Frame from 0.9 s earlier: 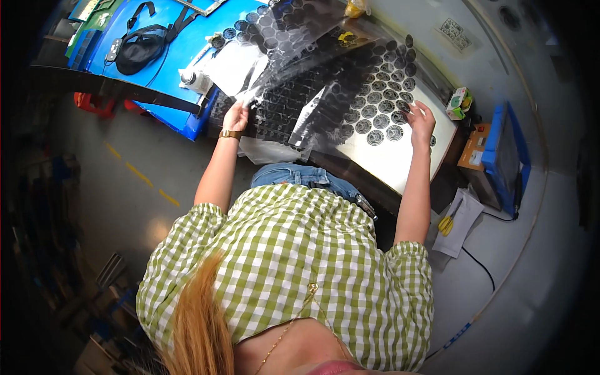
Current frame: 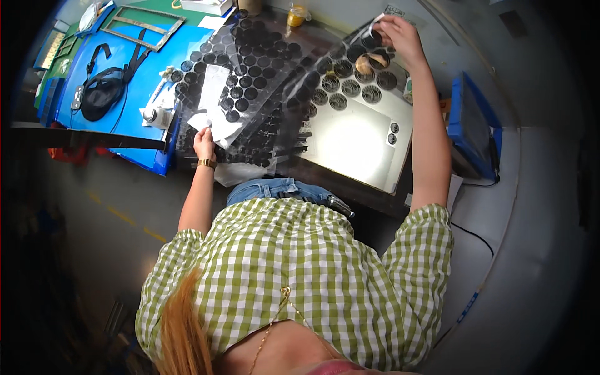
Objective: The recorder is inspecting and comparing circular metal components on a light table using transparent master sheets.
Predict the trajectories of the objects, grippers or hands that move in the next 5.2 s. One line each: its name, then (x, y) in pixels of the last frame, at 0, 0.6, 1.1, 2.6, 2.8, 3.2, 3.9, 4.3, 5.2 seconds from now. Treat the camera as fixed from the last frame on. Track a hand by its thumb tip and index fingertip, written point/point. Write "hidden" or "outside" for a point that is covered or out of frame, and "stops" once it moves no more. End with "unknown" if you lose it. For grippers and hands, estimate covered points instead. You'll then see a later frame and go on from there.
transparent sheet with circular emblem prints: (336, 70) (354, 89) (324, 153) (320, 141) (320, 137) stops
transparent sheet with solid black circles: (237, 77) (244, 82) (263, 93) stops
left hand: (209, 130)/(208, 129) (224, 137)/(224, 132) (261, 140)/(270, 143) (180, 293)/(211, 304) (183, 292)/(212, 304) (187, 287)/(210, 300) (202, 289)/(223, 305) (215, 284)/(231, 311) (207, 276)/(223, 300)
right hand: (383, 24)/(379, 20) (423, 124)/(427, 116) (371, 170)/(369, 163) (349, 183)/(349, 177) (348, 182)/(347, 177) (345, 182)/(344, 176) (349, 181)/(344, 176) (342, 181)/(341, 171) (338, 177)/(339, 172)

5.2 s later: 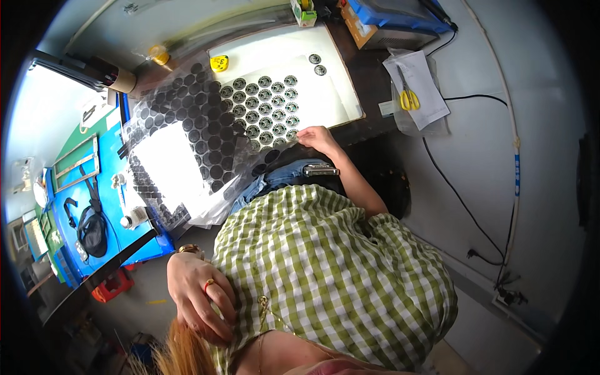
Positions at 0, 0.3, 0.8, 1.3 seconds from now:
left hand: (183, 329)/(220, 337) (267, 187)/(267, 182) (288, 206)/(282, 201) (289, 203)/(277, 202)

